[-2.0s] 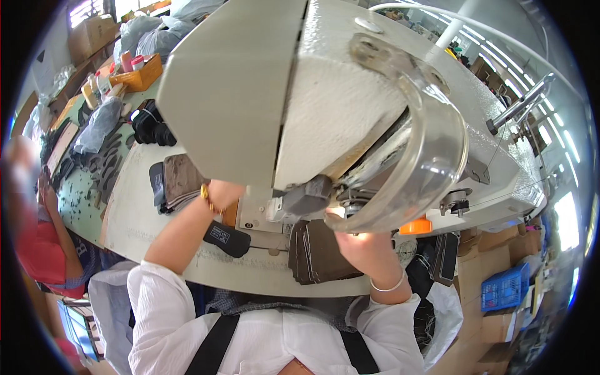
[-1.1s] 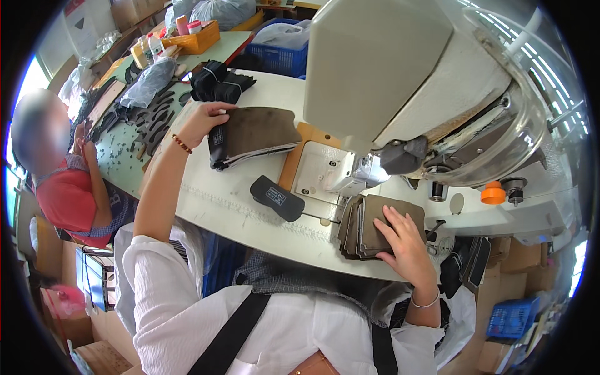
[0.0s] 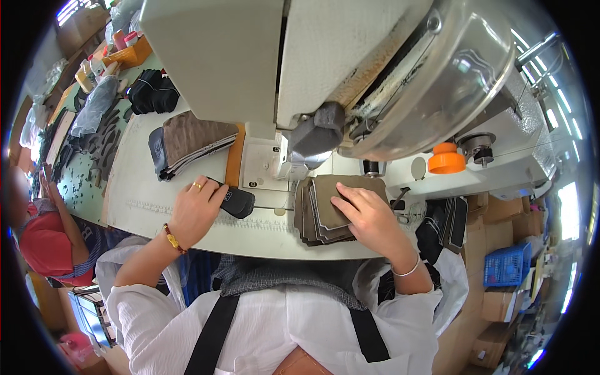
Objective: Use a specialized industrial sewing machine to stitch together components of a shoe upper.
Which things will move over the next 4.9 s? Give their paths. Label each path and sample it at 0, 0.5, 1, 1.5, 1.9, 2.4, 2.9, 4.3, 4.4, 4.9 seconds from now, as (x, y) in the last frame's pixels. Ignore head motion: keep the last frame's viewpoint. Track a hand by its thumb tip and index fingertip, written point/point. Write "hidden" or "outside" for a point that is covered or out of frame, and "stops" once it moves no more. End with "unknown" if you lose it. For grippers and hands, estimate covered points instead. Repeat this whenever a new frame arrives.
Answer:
black tongue patch with white label: (231, 199) (283, 198) (293, 196) (288, 196) (289, 195) (286, 191) (284, 188) (287, 193) stops
brown fabric panel: (349, 200) (329, 205) (330, 202) (321, 199) (322, 195) (318, 197) (315, 196) (325, 186) stops
left hand: (214, 202)/(222, 191) (268, 192)/(282, 178) (279, 185)/(288, 176) (275, 183)/(283, 176) (272, 182)/(278, 174) (277, 174)/(284, 164) (273, 178)/(288, 159) (280, 184)/(289, 175) (281, 183)/(289, 175) (275, 188)/(286, 180)
right hand: (352, 219)/(335, 197) (333, 212)/(317, 178) (320, 203)/(322, 202) (327, 208)/(316, 199) (336, 203)/(317, 189) (339, 189)/(312, 166) (334, 186)/(310, 165) (312, 209)/(307, 207) (312, 209)/(307, 208) (314, 209)/(302, 204)

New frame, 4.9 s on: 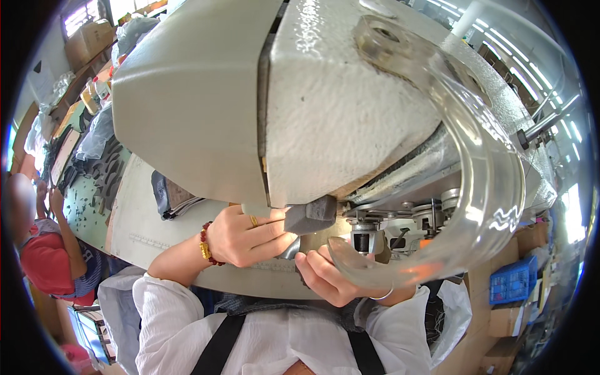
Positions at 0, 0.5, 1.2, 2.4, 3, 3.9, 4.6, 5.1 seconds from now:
black tongue patch with white label: (290, 247) hidden hidden hidden (169, 199) (160, 194) stops
brown fabric panel: (321, 241) hidden hidden hidden hidden (185, 196) stops
black tongue patch with white label: (211, 231) (211, 231) (211, 231) (211, 231) (211, 231) (211, 231) (234, 247) (235, 248)
brown fabric panel: hidden (347, 266) (347, 266) (347, 266) (347, 266) (347, 266) (346, 249) (350, 245)
left hand: (275, 238)/(285, 232) (270, 221)/(276, 219) (274, 213)/(280, 215) (275, 199)/(275, 204) (248, 127)/(252, 114) (200, 222)/(206, 206) (222, 254)/(223, 242) (224, 247)/(229, 237)
right hand: (313, 258)/(301, 255) (321, 231)/(305, 224) (320, 227)/(316, 216) (325, 219)/(321, 205) outside outside (346, 278)/(335, 247) (357, 258)/(337, 241)

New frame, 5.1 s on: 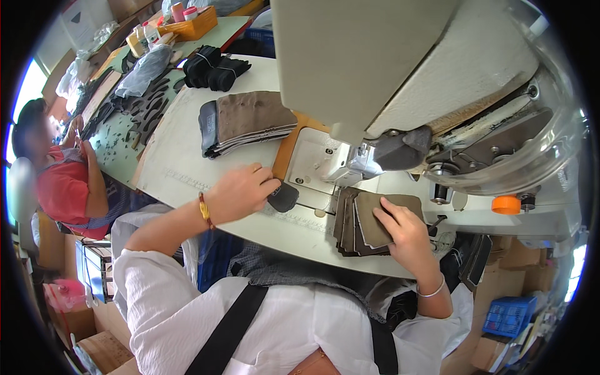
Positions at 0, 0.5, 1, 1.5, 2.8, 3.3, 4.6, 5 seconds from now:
black tongue patch with white label: (279, 195) (292, 133) (367, 196) (365, 189) (350, 189) (349, 178) (352, 188) (358, 187)
brown fabric panel: (388, 219) (376, 216) (366, 217) (368, 216) (354, 214) (357, 209) (376, 197) (372, 201)
left hand: (262, 195)/(271, 186) (261, 150)/(285, 136) (327, 190)/(341, 183) (323, 183)/(335, 177) (327, 174)/(345, 166) (328, 182)/(342, 173) (334, 184)/(347, 178) (331, 186)/(343, 183)
right hand: (392, 234)/(378, 211) (376, 227)/(365, 195) (353, 220)/(362, 227) (392, 205)/(368, 185) (373, 213)/(358, 184) (356, 224)/(357, 189) (364, 218)/(360, 207) (358, 223)/(353, 217)

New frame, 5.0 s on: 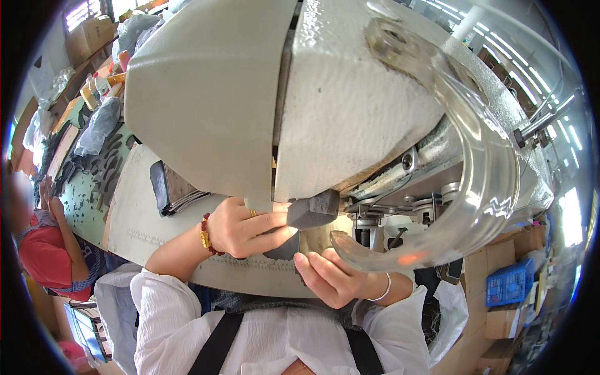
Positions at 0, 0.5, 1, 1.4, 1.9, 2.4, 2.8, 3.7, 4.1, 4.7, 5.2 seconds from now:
black tongue patch with white label: (283, 246) (284, 240) hidden hidden hidden hidden hidden hidden (154, 177) (158, 188) (158, 188)
brown fabric panel: (319, 239) (325, 232) hidden hidden hidden hidden hidden hidden (186, 171) (184, 188) (184, 188)
brown fabric panel: hidden hidden (328, 262) (328, 262) (328, 262) (328, 262) (328, 262) (328, 262) (328, 262) (326, 265) (341, 261)
left hand: (277, 231)/(286, 228) (273, 220)/(277, 220) (275, 206)/(281, 202) (274, 216)/(281, 214) (272, 220)/(280, 217) (265, 209)/(269, 206) (264, 211)/(266, 205) (260, 111)/(268, 101) (164, 156)/(169, 145) (214, 239)/(218, 229) (217, 236)/(222, 231)
right hand: (310, 261)/(302, 257) (314, 247)/(301, 244) (314, 225)/(303, 219) (321, 225)/(314, 217) (321, 221)/(313, 215) (315, 234)/(315, 212) (311, 235)/(316, 206) (346, 279)/(328, 252) (347, 277)/(327, 250) (350, 272)/(335, 249) (350, 271)/(334, 248)

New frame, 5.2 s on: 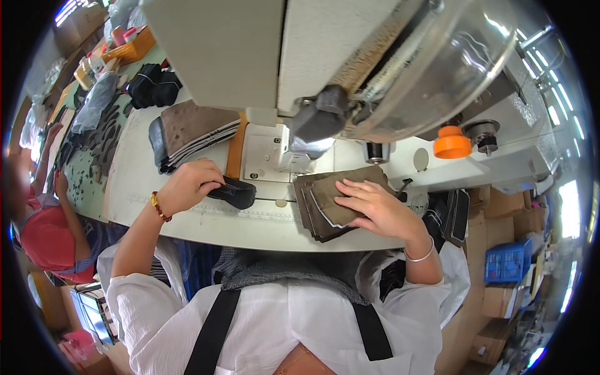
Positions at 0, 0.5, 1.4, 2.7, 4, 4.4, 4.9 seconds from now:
black tongue patch with white label: (232, 191) (240, 173) (297, 181) (292, 179) (269, 151) (280, 171) (289, 182)
brown fabric panel: (349, 196) (368, 189) (333, 180) (321, 162) (328, 162) (320, 159) (333, 134)
left hand: (217, 189)/(222, 184) (224, 179)/(240, 156) (282, 177)/(288, 169) (284, 166)/(290, 152) (261, 162)/(290, 139) (282, 173)/(293, 150) (278, 175)/(293, 165)
right hand: (355, 225)/(338, 199) (351, 212)/(339, 184) (331, 192)/(327, 192) (336, 190)/(317, 165) (291, 259)/(272, 232) (316, 195)/(313, 184) (321, 193)/(315, 187)

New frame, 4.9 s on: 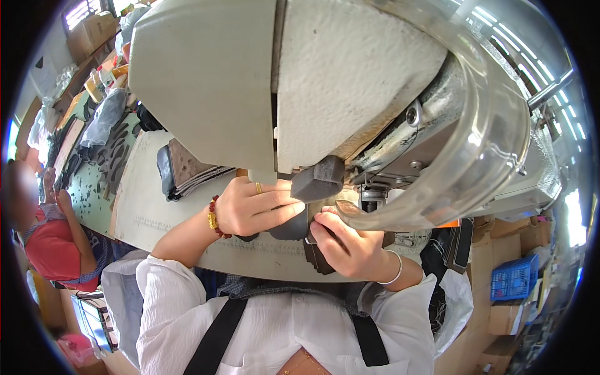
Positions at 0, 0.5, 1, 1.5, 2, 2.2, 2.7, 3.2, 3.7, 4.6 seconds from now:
black tongue patch with white label: (291, 226) (292, 225) (290, 226) (291, 225) hidden hidden hidden hidden hidden (225, 126)
left hand: (281, 213)/(296, 204) (282, 212)/(292, 204) (283, 213)/(294, 207) (278, 206)/(282, 202) (278, 189)/(284, 184) (281, 190)/(287, 190) (279, 196)/(287, 193) (273, 196)/(280, 196) (285, 184)/(289, 174) (226, 97)/(232, 87)
right hand: (322, 230)/(317, 226) (319, 237)/(316, 236) (316, 239)/(311, 235) (318, 229)/(309, 226) (324, 205)/(312, 198) (323, 203)/(311, 194) (318, 202)/(315, 187) (327, 217)/(322, 203) (340, 212)/(331, 199) (344, 265)/(328, 236)

